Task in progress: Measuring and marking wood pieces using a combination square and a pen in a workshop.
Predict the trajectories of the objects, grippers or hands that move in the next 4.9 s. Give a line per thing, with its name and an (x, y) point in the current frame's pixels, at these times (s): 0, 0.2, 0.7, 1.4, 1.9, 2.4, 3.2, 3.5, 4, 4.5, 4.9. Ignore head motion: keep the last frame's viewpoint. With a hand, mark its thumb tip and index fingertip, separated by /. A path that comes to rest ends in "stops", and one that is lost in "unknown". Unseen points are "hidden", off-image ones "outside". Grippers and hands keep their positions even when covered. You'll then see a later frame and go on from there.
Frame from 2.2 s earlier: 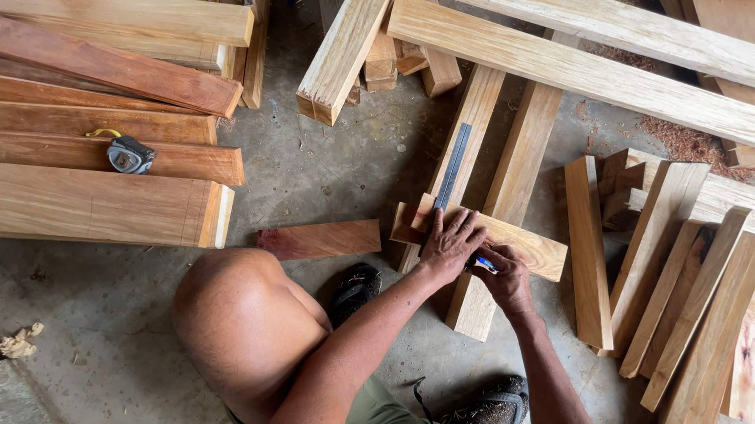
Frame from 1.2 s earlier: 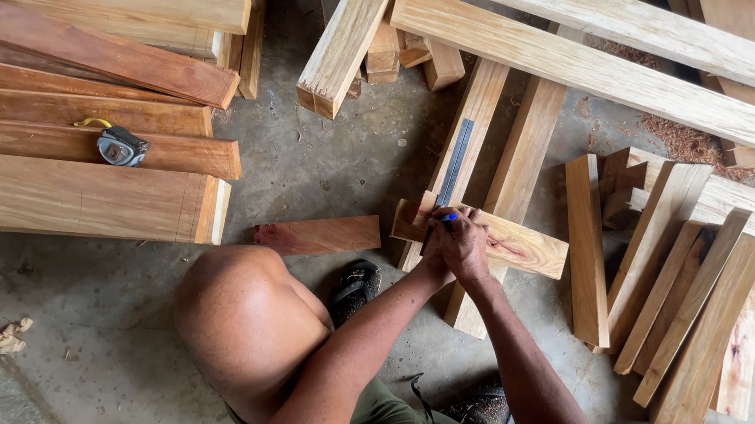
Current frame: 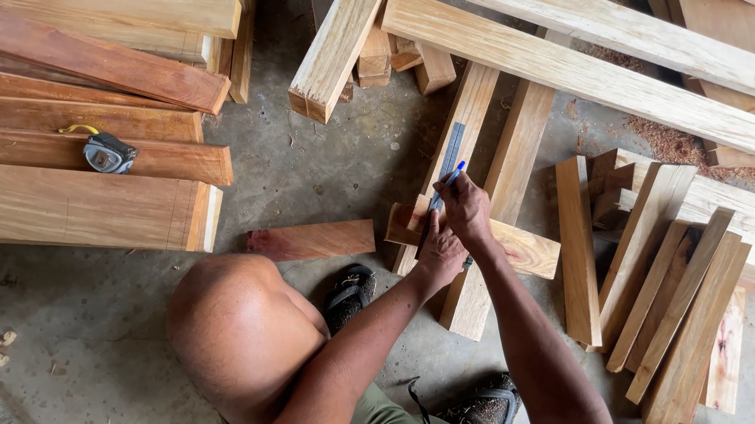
combination square: (445, 174) (449, 168) (450, 168) (436, 195) (409, 141) (425, 162) (562, 220) (562, 228) (562, 240) (495, 173) (397, 196)
blue-capped pen: (451, 180) (443, 180) (444, 175) (531, 194) (481, 230) (552, 260) outside outside outside outside (549, 322)
short plank with dark red streak: (495, 240) (496, 240) (499, 240) (486, 233) (461, 223) (524, 254) outside outside hidden hidden hidden
short yellowish plank with orange knot: (399, 224) (399, 224) (399, 224) (399, 224) (399, 224) (399, 224) (399, 224) (399, 224) (399, 224) (399, 224) (414, 223)
left hand: (461, 254)/(479, 227) (463, 254)/(478, 225) (468, 249)/(481, 224) (468, 257)/(480, 227) (450, 146)/(424, 129) (457, 164)/(438, 156) (591, 229)/(581, 212) unknown
right hand: (438, 183)/(446, 184) (432, 184)/(442, 187) (432, 182)/(444, 187) (522, 198)/(523, 191) (471, 262)/(485, 221) (555, 258)/(501, 246) outside outside outside unknown

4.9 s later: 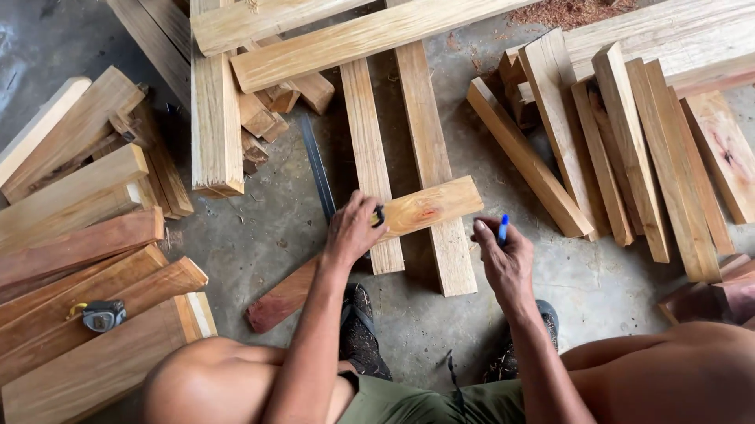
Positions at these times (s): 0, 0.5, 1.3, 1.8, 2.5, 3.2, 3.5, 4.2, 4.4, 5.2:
combination square: (327, 203) (313, 213) (319, 238) (302, 217) (363, 157) (444, 225) (449, 224) (452, 221) stops
blue-capped pen: (503, 230) (512, 236) (525, 239) (482, 237) (477, 228) (473, 260) stops
short yellowish plank with orange knot: (413, 211) (402, 213) (398, 211) (400, 216) (396, 223) (404, 221) (402, 224) (408, 226) stops
left hand: (386, 223)/(378, 199) (356, 253)/(358, 209) (357, 236)/(365, 224) (354, 250)/(351, 208) (379, 160)/(364, 156) (429, 248)/(422, 228) (441, 251)/(437, 216) (447, 237)/(456, 220) stops
right hand: (482, 225)/(478, 220) (489, 228)/(486, 225) (540, 217)/(506, 217) (476, 224)/(469, 224) (471, 208)/(464, 232) (456, 251)/(454, 242) (460, 248)/(457, 242) (467, 245)/(459, 234) stops

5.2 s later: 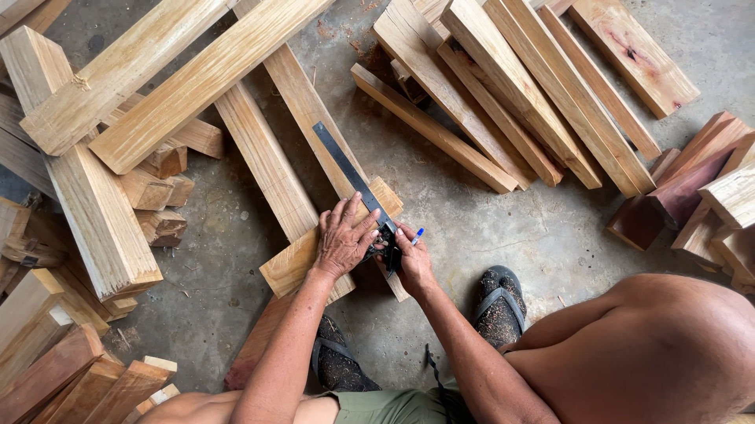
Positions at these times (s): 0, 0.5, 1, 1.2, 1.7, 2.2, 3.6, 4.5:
blue-capped pen: (415, 239) (432, 215) (391, 200) (396, 205) (417, 223) (421, 220) (405, 189) (428, 232)
right hand: (399, 230)/(391, 221) (431, 199)/(421, 210) (380, 200)/(377, 191) (389, 210)/(381, 199) (402, 223)/(396, 221) (405, 221)/(399, 217) (393, 191)/(389, 182) (408, 226)/(404, 224)

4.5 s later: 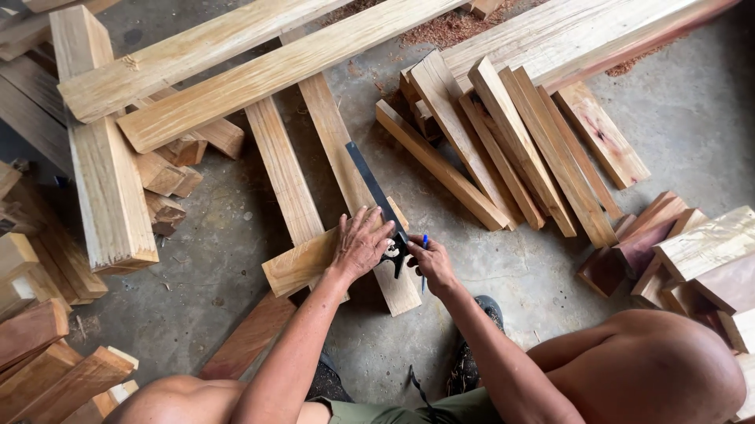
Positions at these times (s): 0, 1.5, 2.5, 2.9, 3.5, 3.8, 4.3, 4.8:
combination square: (393, 225) (316, 234) (313, 238) (312, 237) (315, 235) (310, 220) (307, 206) (315, 235)
blue-capped pen: (425, 250) (376, 261) (376, 257) (376, 256) (352, 207) (300, 247) (286, 246) (333, 217)
left hand: (388, 240)/(392, 222) (366, 253)/(354, 229) (361, 253)/(351, 228) (363, 254)/(351, 227) (359, 253)/(352, 225) (365, 256)/(358, 234) (365, 249)/(359, 228) (359, 253)/(352, 228)
right hand: (408, 241)/(402, 239) (368, 273)/(359, 251) (368, 271)/(358, 247) (368, 270)/(359, 246) (337, 220)/(339, 213) (291, 246)/(300, 245) (278, 250)/(282, 243) (326, 219)/(324, 214)

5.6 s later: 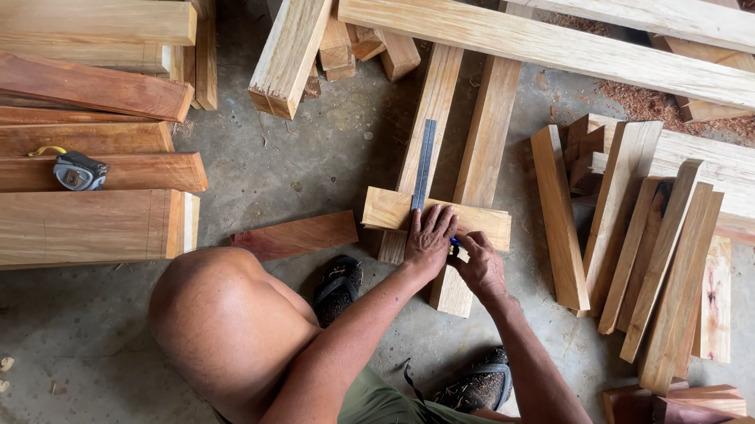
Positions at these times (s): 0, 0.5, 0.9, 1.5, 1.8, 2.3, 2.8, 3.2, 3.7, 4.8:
combination square: (419, 198) (416, 197) (417, 197) (419, 179) (414, 202) (507, 231) (542, 264) (613, 292) (583, 274) (444, 221)
blue-capped pen: (454, 245) (452, 243) (466, 229) (404, 206) (411, 172) (506, 280) (528, 301) (621, 338) (595, 314) (452, 266)
short yellowish plank with orange knot: (436, 218) (438, 219) (439, 218) (440, 218) (437, 219) (435, 219) (435, 219) (442, 222) (464, 178) (438, 217)
left hand: (446, 242)/(455, 214) (442, 241)/(453, 215) (441, 240)/(454, 215) (447, 238)/(449, 213) (442, 244)/(454, 220) (520, 255)/(506, 227) (548, 287)/(534, 247) (453, 256)/(466, 210) (459, 196)/(451, 191) (439, 239)/(448, 214)
right hand: (449, 259)/(454, 235) (447, 257)/(452, 232) (457, 236)/(460, 223) (397, 209)/(406, 202) (404, 170)/(407, 167) (520, 257)/(506, 255) (544, 286)/(545, 264) (617, 315)/(620, 293) (595, 291)/(593, 272) (447, 248)/(443, 241)

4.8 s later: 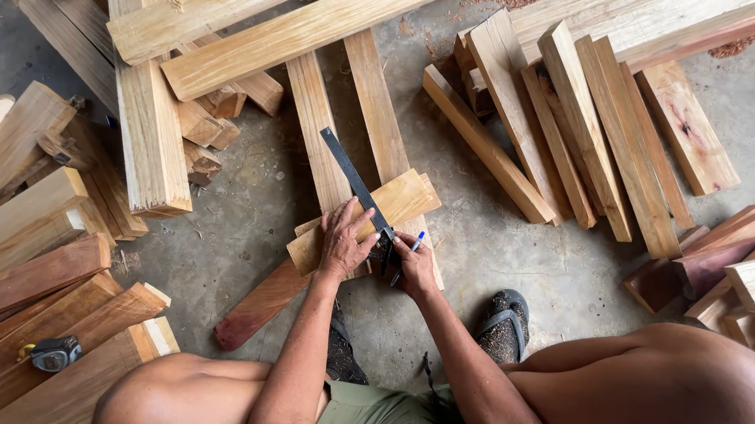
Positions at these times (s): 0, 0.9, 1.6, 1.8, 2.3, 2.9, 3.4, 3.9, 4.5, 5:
combination square: (376, 217) (376, 216) (375, 217) (376, 217) (376, 216) (371, 212) (372, 214) (376, 214) (279, 237) (318, 235)
blue-capped pen: (412, 251) (410, 249) (426, 230) (417, 228) (411, 233) (391, 207) (395, 213) (406, 231) (370, 225) (371, 218)
left hand: (377, 237)/(371, 211) (377, 235)/(373, 211) (377, 235)/(372, 212) (379, 236)/(374, 212) (380, 235)/(375, 212) (377, 237)/(376, 212) (378, 238)/(376, 213) (380, 240)/(377, 215) (277, 219)/(282, 223) (307, 222)/(314, 217)
right hand: (396, 238)/(391, 233) (396, 237)/(389, 227) (424, 213)/(418, 220) (411, 218)/(408, 220) (402, 231)/(401, 223) (381, 203)/(380, 195) (385, 212)/(383, 203) (403, 227)/(403, 235) (357, 254)/(342, 212) (364, 249)/(358, 212)

